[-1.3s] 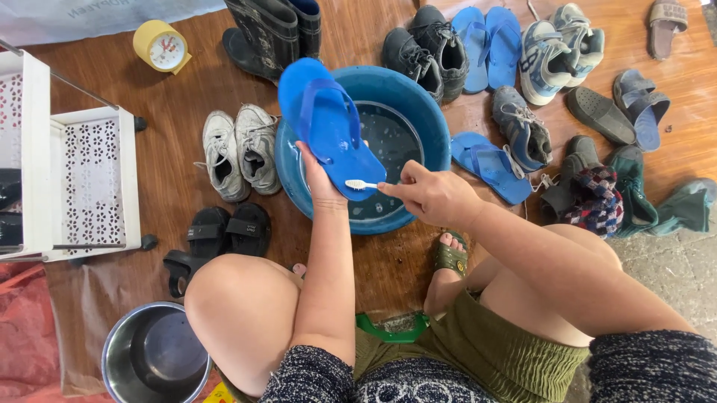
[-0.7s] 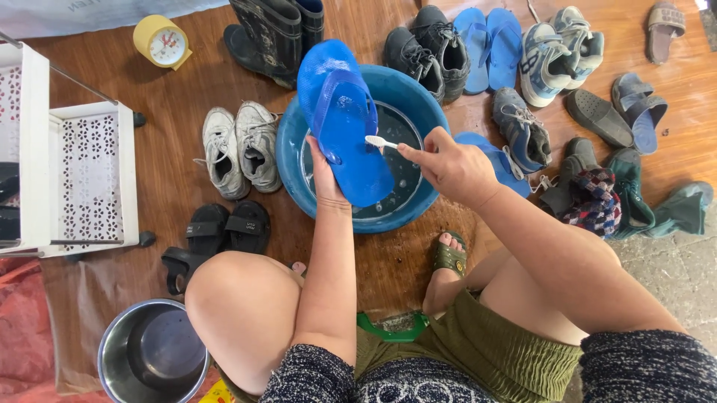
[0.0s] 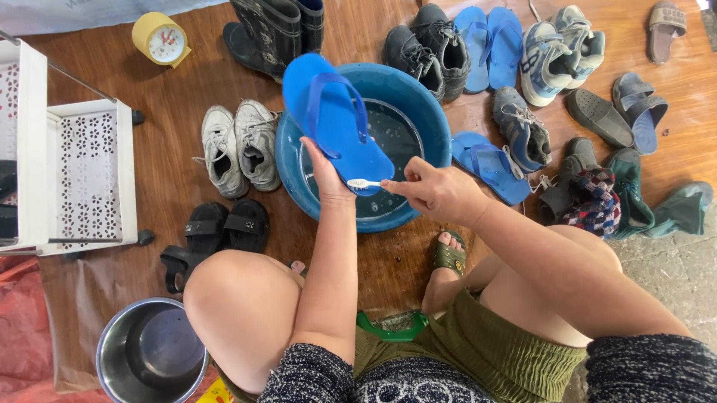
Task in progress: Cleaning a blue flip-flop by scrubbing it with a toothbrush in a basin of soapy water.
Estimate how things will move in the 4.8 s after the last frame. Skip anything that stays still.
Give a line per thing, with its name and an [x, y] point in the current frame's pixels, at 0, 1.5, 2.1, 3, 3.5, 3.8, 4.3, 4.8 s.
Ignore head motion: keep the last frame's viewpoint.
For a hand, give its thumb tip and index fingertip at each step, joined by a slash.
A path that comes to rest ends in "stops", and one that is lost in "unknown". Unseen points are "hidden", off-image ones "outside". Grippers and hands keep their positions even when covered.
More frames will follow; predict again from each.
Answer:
blue flip-flop: [335, 124] [406, 144] [374, 138] [388, 160] [389, 162] [384, 161] [385, 170] [378, 164]
white and purple toothbrush: [380, 185] [411, 101] [415, 140] [397, 121] [422, 101] [415, 113] [406, 141] [424, 112]
left hand: [301, 130]/[322, 117] [395, 164]/[390, 136] [353, 138]/[357, 130] [375, 159]/[364, 135] [371, 161]/[365, 137] [366, 161]/[359, 139] [374, 170]/[366, 141] [363, 165]/[356, 142]
right hand: [407, 185]/[387, 184] [432, 122]/[420, 108] [438, 150]/[421, 137] [415, 131]/[402, 125] [439, 113]/[431, 109] [432, 123]/[427, 127] [425, 144]/[421, 143] [442, 121]/[439, 118]

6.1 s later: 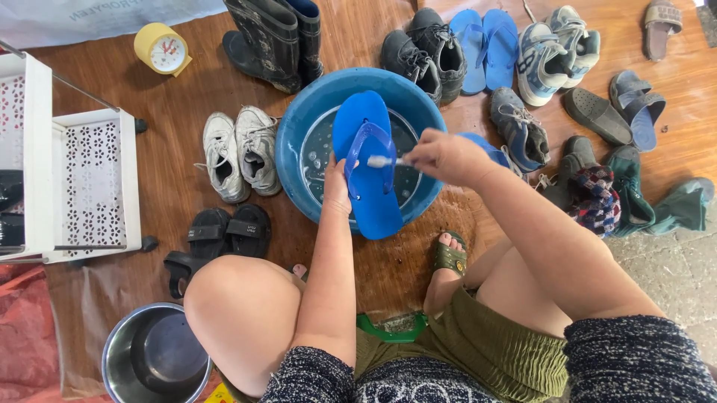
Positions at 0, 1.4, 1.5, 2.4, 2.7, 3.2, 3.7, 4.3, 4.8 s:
blue flip-flop: [367, 165] [362, 159] [363, 162] [358, 151] [348, 150] [363, 158] [352, 151] [352, 155] [378, 167]
white and purple toothbrush: [400, 162] [404, 152] [405, 146] [392, 144] [380, 145] [385, 121] [360, 149] [368, 134] [408, 82]
left hand: [358, 162]/[343, 144] [352, 156]/[336, 140] [353, 161]/[341, 145] [341, 138]/[336, 133] [317, 130]/[320, 134] [334, 135]/[330, 139] [320, 132]/[326, 138] [322, 134]/[326, 140] [355, 144]/[357, 146]
right hand: [419, 165]/[414, 162] [422, 155]/[418, 150] [423, 148]/[418, 144] [413, 151]/[401, 141] [409, 160]/[387, 147] [398, 138]/[384, 120] [385, 162]/[362, 148] [390, 148]/[371, 134] [404, 122]/[411, 84]

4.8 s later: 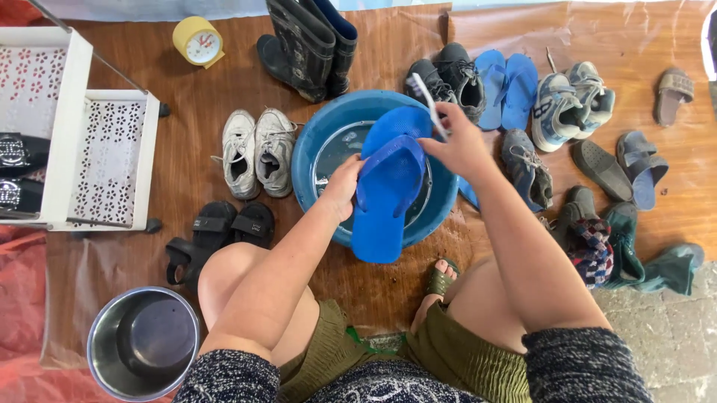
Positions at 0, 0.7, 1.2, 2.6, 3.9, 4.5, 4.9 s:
blue flip-flop: [390, 182] [379, 172] [373, 173] [375, 179] [356, 192] [359, 192] [359, 155]
white and purple toothbrush: [430, 105] [408, 91] [401, 92] [437, 89] [413, 182] [380, 178] [403, 150]
left hand: [371, 157]/[372, 159] [396, 157]/[350, 134] [377, 145]/[345, 126] [371, 149]/[354, 137] [354, 184]/[333, 175] [354, 195]/[338, 189] [346, 170]/[338, 157]
right hand: [421, 143]/[433, 107] [390, 138]/[413, 106] [403, 125]/[406, 114] [433, 111]/[428, 116] [409, 195]/[413, 189] [380, 187]/[379, 182] [405, 164]/[406, 159]

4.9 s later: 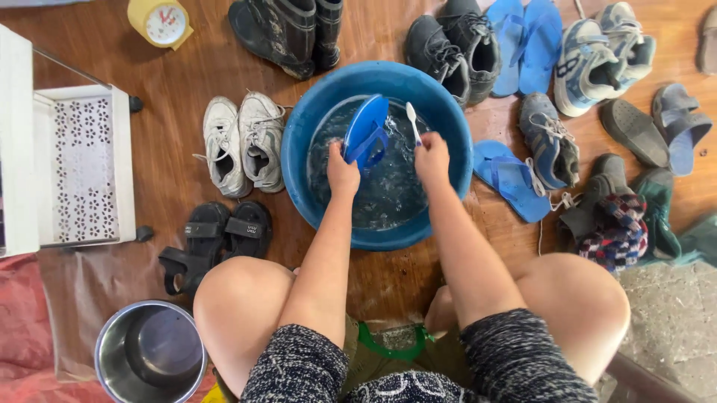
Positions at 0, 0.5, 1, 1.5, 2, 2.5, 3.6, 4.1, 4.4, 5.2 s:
blue flip-flop: [366, 140] [374, 150] [366, 126] [374, 107] [367, 106] [377, 116] [380, 135] [380, 137] [346, 117] [323, 108]
white and purple toothbrush: [417, 131] [421, 166] [416, 174] [412, 190] [427, 176] [426, 152] [402, 193] [424, 149] [403, 194] [408, 182]
left hand: [352, 158]/[342, 144] [361, 130]/[351, 132] [342, 119]/[334, 112] [342, 118]/[343, 103] [338, 116]/[340, 103] [353, 121]/[354, 117] [368, 136]/[355, 128] [363, 135]/[358, 131] [331, 117]/[324, 114] [304, 106]/[298, 108]
right hand: [419, 148]/[419, 142] [450, 182]/[436, 170] [434, 188]/[432, 174] [433, 200]/[423, 190] [444, 187]/[435, 175] [443, 162]/[441, 155] [414, 206]/[408, 194] [443, 164]/[439, 158] [416, 206]/[411, 196] [425, 190]/[421, 186]

